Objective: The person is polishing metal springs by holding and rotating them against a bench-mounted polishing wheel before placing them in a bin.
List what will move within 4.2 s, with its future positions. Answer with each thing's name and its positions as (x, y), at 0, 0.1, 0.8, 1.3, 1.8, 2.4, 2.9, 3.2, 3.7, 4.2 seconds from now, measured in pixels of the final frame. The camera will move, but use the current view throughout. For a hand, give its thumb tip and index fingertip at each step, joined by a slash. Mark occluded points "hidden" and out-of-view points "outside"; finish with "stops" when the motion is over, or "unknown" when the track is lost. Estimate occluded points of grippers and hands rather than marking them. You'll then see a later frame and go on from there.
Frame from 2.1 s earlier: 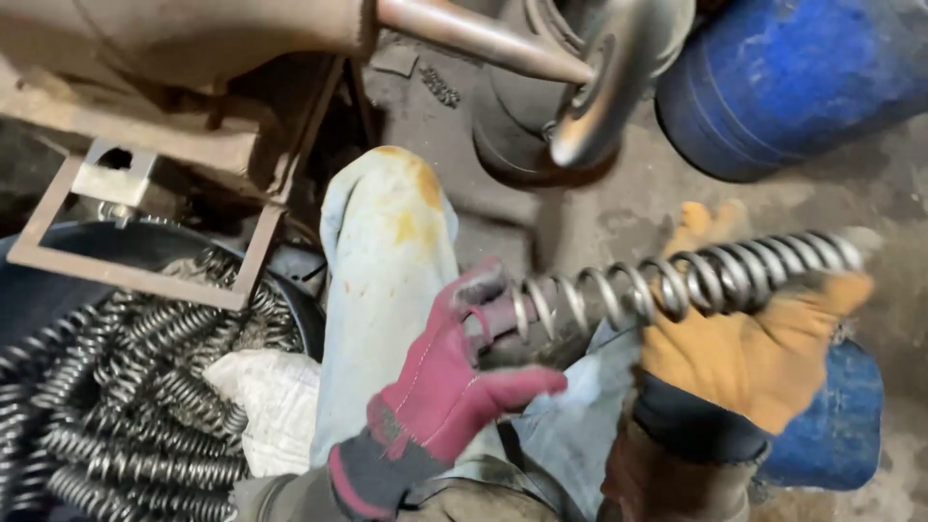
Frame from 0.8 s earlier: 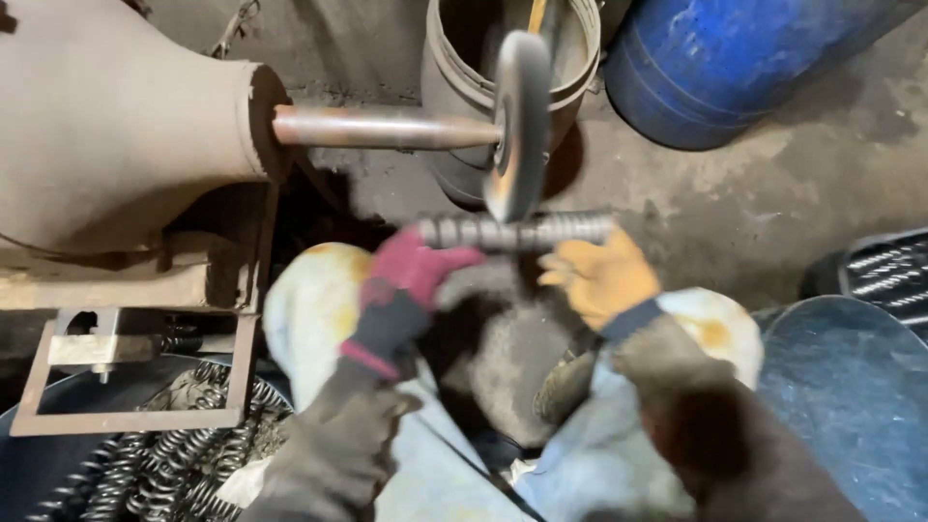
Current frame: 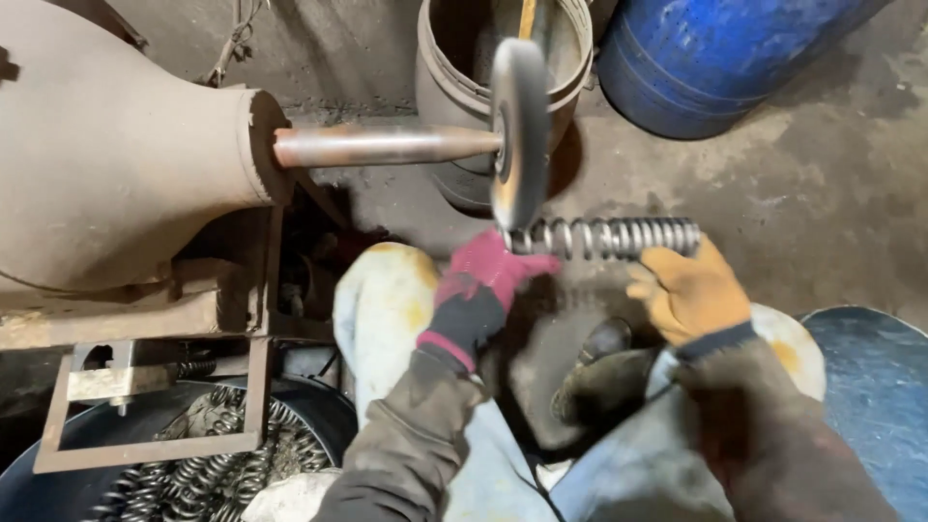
metal coil spring: (603, 238) (593, 239) (489, 237) (566, 237) (606, 239) (600, 242) (493, 246) (537, 235) (605, 249) (530, 241)
left hand: (544, 260)/(496, 249) (550, 255)/(491, 245) (458, 277)/(454, 250) (526, 270)/(493, 258) (546, 261)/(521, 252) (532, 266)/(496, 246) (466, 271)/(429, 247) (504, 271)/(465, 258) (528, 267)/(493, 250) (476, 300)/(469, 248)
right hand: (628, 272)/(624, 282) (622, 265)/(622, 275) (552, 256)/(564, 273) (598, 261)/(604, 265) (621, 254)/(642, 261) (634, 262)/(635, 273) (551, 270)/(552, 278) (581, 252)/(596, 261) (623, 265)/(653, 287) (580, 261)/(583, 255)

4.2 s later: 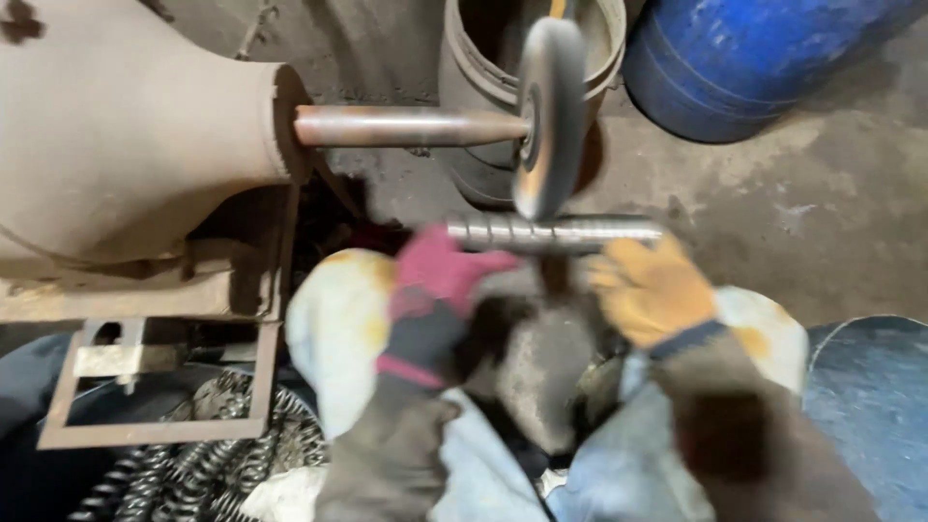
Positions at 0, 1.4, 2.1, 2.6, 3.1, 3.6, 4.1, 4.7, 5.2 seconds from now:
metal coil spring: (552, 232) (634, 245) (580, 245) (618, 240) (512, 233) (430, 237) (506, 232) (557, 240) (623, 245)
left hand: (493, 291)/(489, 238) (571, 261)/(528, 250) (535, 259)/(520, 244) (541, 261)/(497, 247) (479, 273)/(449, 233) (437, 273)/(372, 235) (472, 266)/(455, 245) (527, 262)/(494, 240) (542, 264)/(507, 246)
right hand: (605, 255)/(608, 250) (650, 268)/(655, 282) (621, 265)/(632, 283) (640, 261)/(654, 257) (586, 251)/(584, 260) (529, 231)/(538, 245) (560, 244)/(575, 251) (594, 265)/(615, 269) (650, 266)/(655, 275)

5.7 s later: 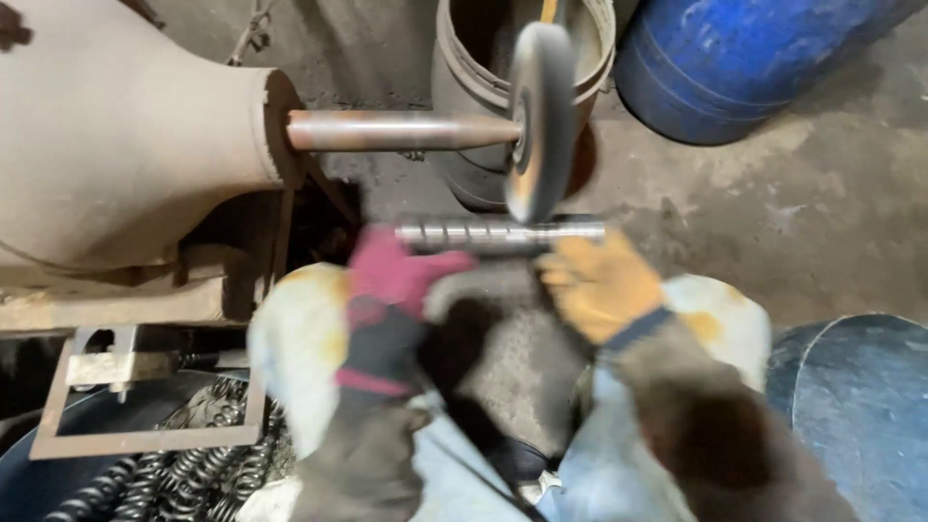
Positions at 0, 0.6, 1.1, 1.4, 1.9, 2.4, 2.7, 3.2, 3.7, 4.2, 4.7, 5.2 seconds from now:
metal coil spring: (500, 233) (461, 234) (443, 242) (596, 245) (462, 235) (440, 263) (432, 300) (426, 269) (449, 259) (483, 264) outside (849, 440)
left hand: (479, 256)/(440, 242) (448, 266)/(396, 237) (439, 264)/(396, 240) (538, 259)/(467, 225) (454, 264)/(411, 240) (425, 311)/(398, 264) (400, 362)/(323, 270) (403, 319)/(334, 254) (413, 299)/(357, 266) (434, 331)/(375, 250) (542, 362)/(541, 329) (562, 372)/(553, 340)
right hand: (574, 255)/(575, 255) (571, 230)/(585, 245) (512, 252)/(524, 257) (633, 256)/(638, 252) (536, 254)/(540, 255) (529, 278)/(521, 257) (521, 315)/(514, 326) (506, 274)/(502, 275) (501, 264)/(519, 275) (548, 283)/(563, 274) outside (897, 480)/(915, 474)

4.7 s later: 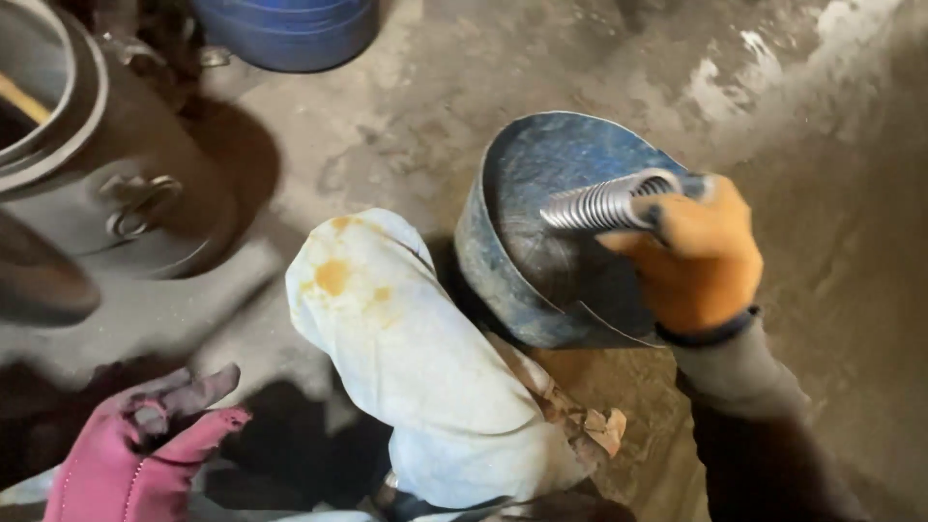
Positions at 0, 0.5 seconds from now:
metal coil spring: (609, 204) (547, 230)
left hand: (236, 413)/(225, 376) (263, 403)/(250, 373)
right hand: (598, 231)/(652, 238) (582, 234)/(590, 220)

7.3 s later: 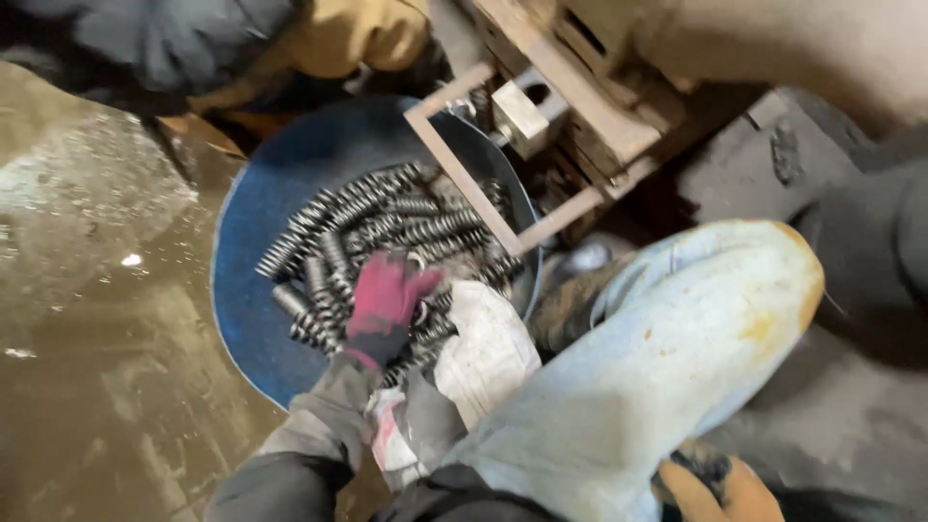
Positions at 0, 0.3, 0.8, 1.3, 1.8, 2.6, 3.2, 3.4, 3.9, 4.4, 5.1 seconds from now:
metal coil spring: hidden hidden hidden hidden (398, 252) outside (926, 349) (885, 321) (862, 311) outside (916, 344)
left hand: (440, 278)/(405, 285) (439, 300)/(425, 291) (487, 259)/(475, 223) (467, 246)/(459, 246) (401, 285)/(389, 269) outside outside/(910, 319) (860, 333)/(816, 255) (855, 336)/(873, 274) outside outside

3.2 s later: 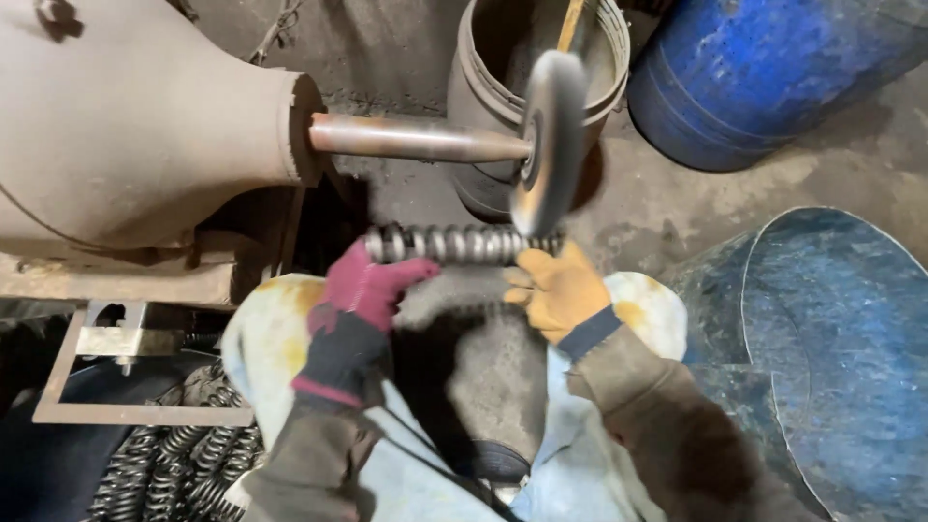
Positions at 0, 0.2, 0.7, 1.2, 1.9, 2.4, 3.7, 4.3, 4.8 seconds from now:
metal coil spring: (464, 245) (442, 245) (431, 249) (519, 247) (456, 248) (553, 247) (469, 248) (478, 247) (568, 256)
left hand: (452, 269)/(420, 251) (419, 277)/(360, 254) (414, 284)/(388, 240) (477, 279)/(485, 244) (461, 275)/(440, 252) (492, 272)/(469, 249) (448, 275)/(399, 234) (464, 271)/(444, 248) (536, 279)/(498, 255)
right hand: (526, 247)/(537, 243) (507, 255)/(524, 248) (523, 248)/(520, 242) (583, 268)/(582, 279) (537, 245)/(537, 250) (588, 278)/(602, 291) (556, 262)/(556, 281) (546, 270)/(550, 286) (607, 275)/(615, 285)

